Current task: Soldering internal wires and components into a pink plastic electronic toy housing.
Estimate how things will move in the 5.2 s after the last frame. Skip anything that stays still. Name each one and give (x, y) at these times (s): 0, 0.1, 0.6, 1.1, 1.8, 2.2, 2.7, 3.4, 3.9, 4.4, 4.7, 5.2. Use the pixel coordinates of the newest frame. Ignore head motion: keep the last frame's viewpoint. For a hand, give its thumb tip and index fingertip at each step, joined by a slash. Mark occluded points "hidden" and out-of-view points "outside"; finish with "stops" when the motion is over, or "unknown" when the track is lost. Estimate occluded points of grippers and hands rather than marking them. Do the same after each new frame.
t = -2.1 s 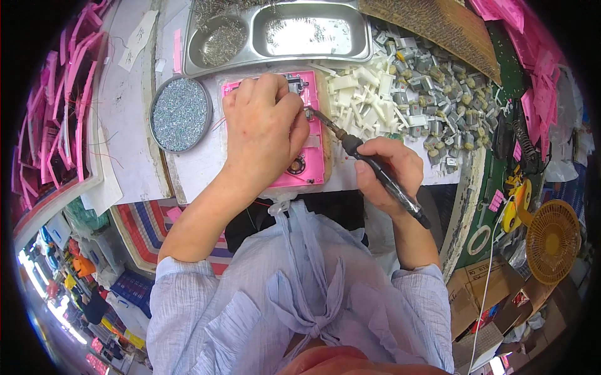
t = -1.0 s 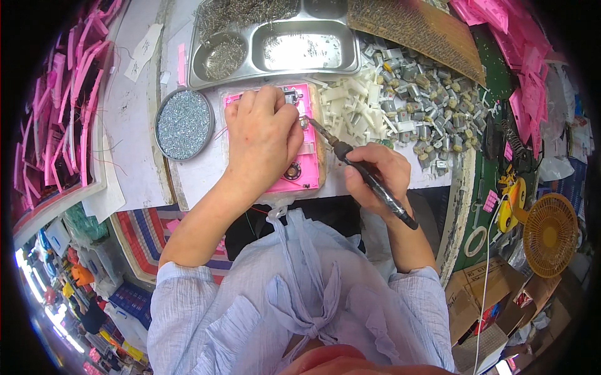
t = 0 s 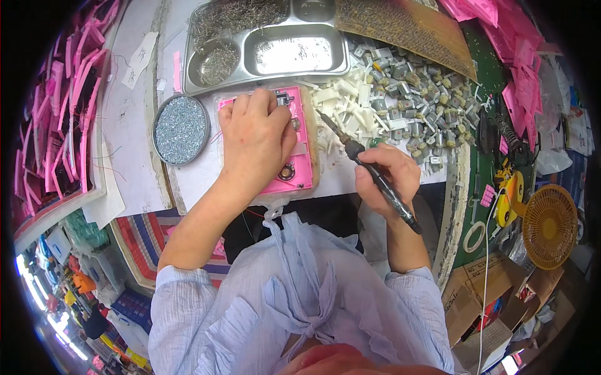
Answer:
black soldering iron: (366, 163) (369, 164) (374, 164) (379, 163) (390, 164) (386, 170) (381, 181) (340, 132) (330, 109) (321, 114) (323, 115) (298, 105)
thin yellow wire: hidden hidden hidden hidden hidden (253, 123) (257, 125) (263, 127) (264, 117) (269, 120) (276, 125) (267, 122)
left hand: (287, 128)/(284, 121) (286, 127)/(284, 120) (287, 127)/(283, 121) (289, 129)/(282, 123) (225, 138)/(220, 133) (238, 117)/(237, 117) (242, 116)/(238, 118) (259, 132)/(256, 126) (255, 121)/(255, 117) (265, 127)/(265, 126) (270, 136)/(270, 132) (264, 132)/(262, 127)
right hand: (357, 167)/(364, 154) (360, 166)/(369, 155) (364, 166)/(373, 154) (368, 165)/(378, 153) (377, 166)/(388, 154) (371, 174)/(385, 159) (361, 174)/(369, 161) (320, 140)/(324, 119) (307, 120)/(308, 100) (300, 118)/(296, 98) (301, 122)/(299, 101) (275, 125)/(272, 92)

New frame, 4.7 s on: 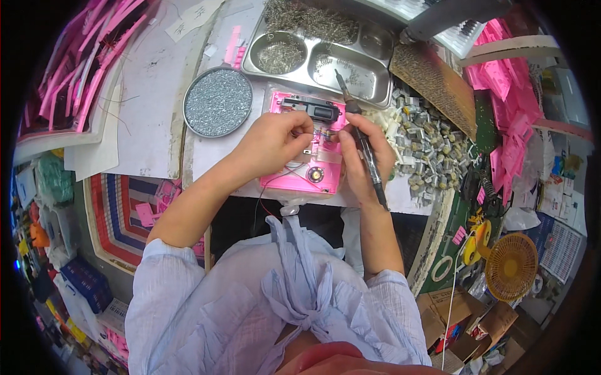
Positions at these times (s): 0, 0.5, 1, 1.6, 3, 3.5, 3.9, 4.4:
black soldering iron: (361, 136) (343, 121) (342, 120) (342, 120) (382, 167) (382, 195) (402, 214) (408, 208)
thin yellow wire: (315, 131) (309, 126) (310, 126) (309, 126) (301, 123) hidden hidden hidden
left hand: (306, 140)/(305, 135) (302, 134)/(300, 129) (302, 132)/(299, 133) (303, 131)/(301, 129) (295, 123)/(292, 121) (284, 115)/(282, 116) (275, 82)/(271, 82) (281, 80)/(278, 80)
right hand: (339, 136)/(345, 118) (315, 131)/(327, 103) (317, 129)/(327, 101) (317, 128)/(328, 100) (373, 174)/(383, 156) (372, 187)/(378, 170) (396, 207)/(407, 194) (402, 200)/(412, 185)

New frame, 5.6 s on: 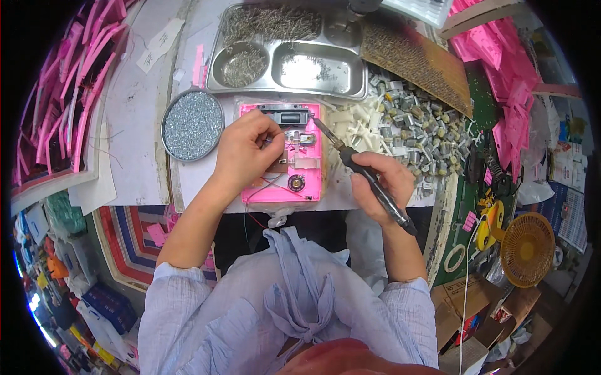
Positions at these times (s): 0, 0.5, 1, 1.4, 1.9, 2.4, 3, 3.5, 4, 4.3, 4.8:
black soldering iron: (362, 170) (343, 171) (336, 169) (336, 169) (339, 170) (337, 167) (337, 165) (343, 173) (379, 193) (381, 194) (383, 202)
left hand: (279, 137)/(275, 135) (279, 132)/(273, 131) (278, 133)/(272, 131) (277, 133)/(271, 130) (278, 131)/(271, 129) (279, 131)/(270, 129) (279, 129)/(271, 128) (278, 129)/(271, 129) (274, 127)/(267, 129) (275, 129)/(265, 130) (269, 146)/(273, 138)
right hand: (352, 176)/(360, 156) (334, 176)/(340, 160) (326, 173)/(332, 157) (327, 174)/(328, 160) (332, 174)/(332, 161) (329, 171)/(329, 157) (327, 168)/(326, 153) (335, 175)/(335, 161) (373, 200)/(380, 186) (375, 202)/(384, 188) (376, 208)/(385, 194)

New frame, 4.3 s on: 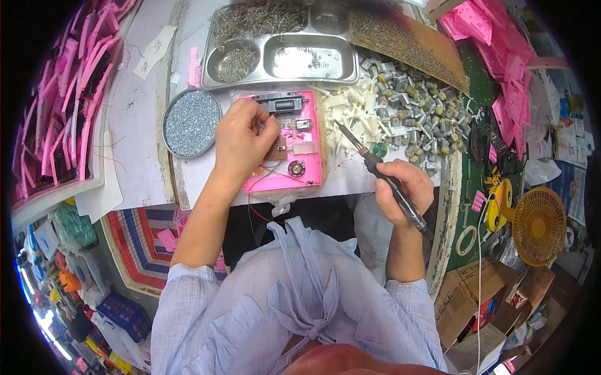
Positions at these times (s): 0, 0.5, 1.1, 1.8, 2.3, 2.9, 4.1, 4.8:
black soldering iron: (381, 173) (384, 181) (386, 188) (381, 165) (374, 185) (362, 187) (375, 185) (371, 185)
left hand: (271, 121)/(261, 123) (266, 138)/(269, 130) (291, 143)/(291, 137) (296, 142)/(294, 137) (288, 157)/(286, 151) (288, 157)/(288, 150) (291, 158)/(292, 150) (287, 143)/(291, 137)
right hand: (376, 182)/(383, 166) (377, 188)/(385, 172) (378, 190)/(385, 179) (375, 174)/(383, 157) (367, 192)/(368, 178) (358, 191)/(356, 178) (368, 189)/(368, 174) (365, 187)/(365, 174)

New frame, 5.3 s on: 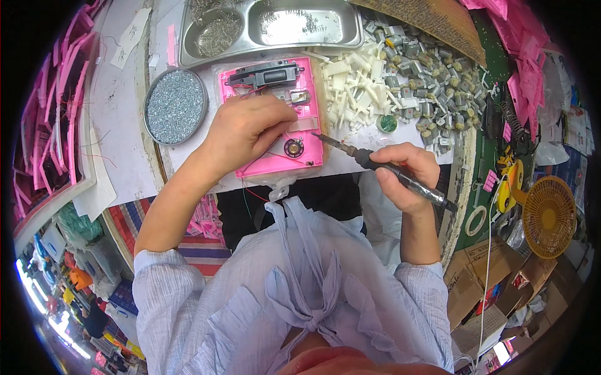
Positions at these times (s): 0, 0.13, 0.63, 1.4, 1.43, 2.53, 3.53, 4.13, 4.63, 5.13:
black soldering iron: (381, 166) (381, 166) (374, 166) (378, 167) (378, 167) (379, 164) (377, 165) (319, 148) (377, 160) (365, 171)
left hand: (281, 124)/(288, 116) (282, 127)/(289, 119) (285, 144)/(288, 135) (280, 145)/(286, 133) (280, 145)/(287, 133) (279, 144)/(286, 133) (282, 143)/(289, 133) (280, 144)/(285, 132) (286, 142)/(286, 134) (282, 146)/(286, 135)
right hand: (375, 169)/(375, 154) (374, 170)/(375, 155) (368, 173)/(368, 158) (373, 172)/(374, 157) (373, 173)/(374, 157) (375, 171)/(377, 154) (373, 172)/(375, 154) (297, 168)/(297, 143) (374, 166)/(378, 150) (357, 173)/(359, 160)

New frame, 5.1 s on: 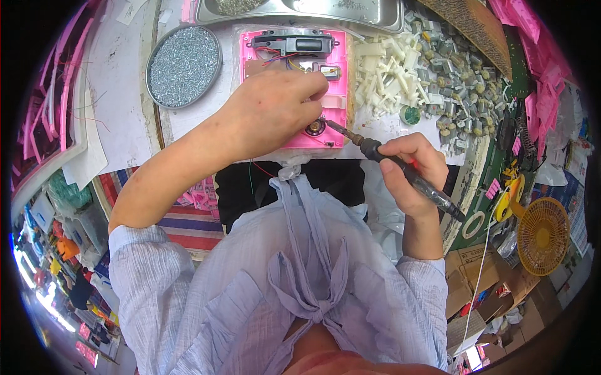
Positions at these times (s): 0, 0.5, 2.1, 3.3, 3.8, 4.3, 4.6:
black soldering iron: (388, 160) (385, 159) (515, 248) hidden hidden hidden hidden
left hand: (300, 121)/(306, 110) (304, 124)/(309, 111) (279, 113)/(293, 103) (281, 118)/(294, 108) (291, 124)/(304, 111) (293, 117)/(310, 100) (307, 95)/(318, 74)
right hand: (379, 161)/(383, 148) (376, 160)/(379, 148) (522, 242)/(521, 239) (316, 130)/(324, 124) (318, 131)/(319, 123) (334, 76)/(349, 74) (335, 71)/(354, 73)

